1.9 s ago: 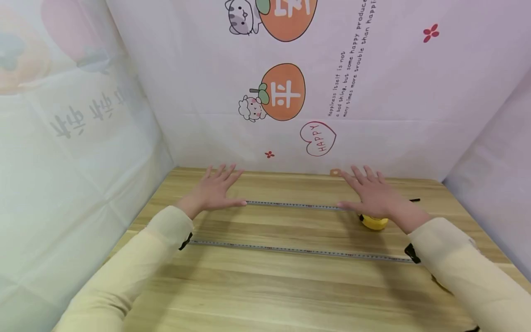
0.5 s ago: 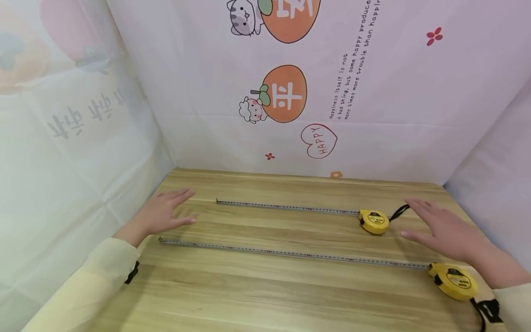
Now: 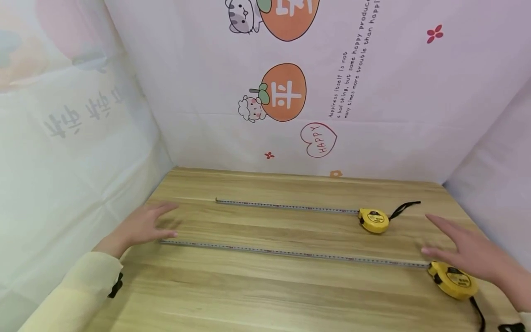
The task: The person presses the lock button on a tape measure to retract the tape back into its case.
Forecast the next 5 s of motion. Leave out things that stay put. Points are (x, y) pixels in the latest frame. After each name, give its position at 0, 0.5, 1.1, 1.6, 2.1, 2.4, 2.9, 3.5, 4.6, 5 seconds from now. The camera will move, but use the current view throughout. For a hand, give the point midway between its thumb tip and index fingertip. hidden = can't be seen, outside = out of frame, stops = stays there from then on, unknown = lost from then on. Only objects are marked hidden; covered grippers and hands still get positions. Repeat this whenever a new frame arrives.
yellow tape measure with black strap: (453, 280) (453, 280) (453, 280) (445, 274) (444, 275) (445, 276) (447, 275) (449, 260) (456, 228) (460, 220)
left hand: (183, 220) (175, 233) (173, 240) (170, 244) (168, 242) (167, 242) (167, 241) (167, 230) (165, 203) (165, 197)
right hand: (430, 230) (435, 251) (437, 271) (436, 277) (437, 277) (439, 278) (441, 277) (447, 262) (454, 229) (456, 222)

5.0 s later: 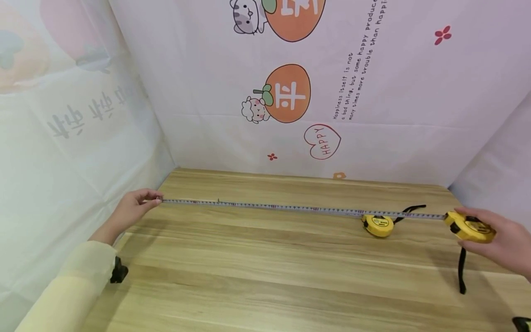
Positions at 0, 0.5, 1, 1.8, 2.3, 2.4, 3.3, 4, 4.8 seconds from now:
left hand: (167, 198) (165, 193) (165, 190) (167, 190) (168, 191) (169, 191) (170, 190) (173, 190) (176, 191)
right hand: (463, 226) (465, 225) (464, 229) (463, 236) (466, 239) (464, 234) (465, 229) (462, 225) (457, 224)

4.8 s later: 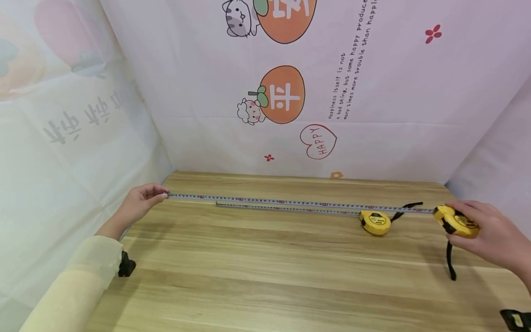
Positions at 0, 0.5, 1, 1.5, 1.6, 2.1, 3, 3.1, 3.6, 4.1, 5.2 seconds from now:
yellow tape measure with black strap: (457, 221) (452, 219) (449, 218) (447, 218) (448, 218) (445, 218) (441, 218) (440, 218) (440, 219) (439, 220) (432, 215)
left hand: (173, 194) (176, 194) (178, 192) (181, 193) (181, 193) (183, 193) (188, 193) (188, 193) (191, 193) stops
right hand: (452, 221) (448, 221) (445, 220) (443, 220) (442, 221) (441, 220) (435, 221) (435, 221) (434, 222) (432, 221) (427, 217)

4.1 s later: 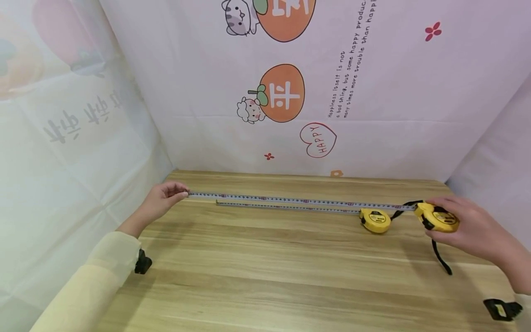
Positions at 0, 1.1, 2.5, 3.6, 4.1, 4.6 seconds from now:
yellow tape measure with black strap: (438, 218) (431, 213) (424, 213) (420, 212) stops
right hand: (432, 220) (426, 215) (419, 213) (417, 213) stops

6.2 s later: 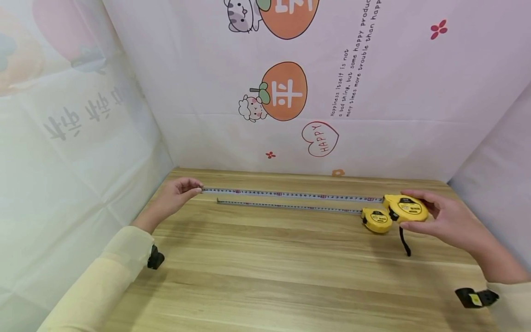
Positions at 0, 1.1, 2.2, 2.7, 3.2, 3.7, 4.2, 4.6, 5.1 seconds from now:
yellow tape measure with black strap: (406, 208) (398, 210) (390, 211) (388, 212) (383, 212) (380, 213) (379, 213) stops
left hand: (207, 189) (214, 188) (224, 190) (226, 191) (229, 192) (232, 192) (233, 194) stops
right hand: (407, 208) (399, 209) (391, 211) (389, 212) (383, 213) (380, 213) stops

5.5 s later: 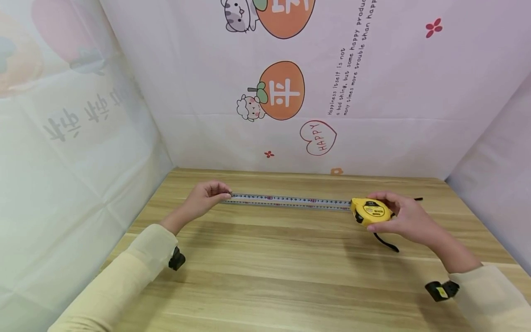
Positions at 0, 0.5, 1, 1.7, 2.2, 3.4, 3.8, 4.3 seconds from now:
yellow tape measure with black strap: (371, 211) (369, 212) (368, 212) (363, 214) (361, 214) (356, 215) (354, 215) (350, 215)
left hand: (236, 195) (238, 196) (241, 198) (245, 199) (247, 200) (254, 201) stops
right hand: (373, 212) (370, 212) (368, 214) (364, 215) (361, 215) (356, 216) (354, 217) (350, 217)

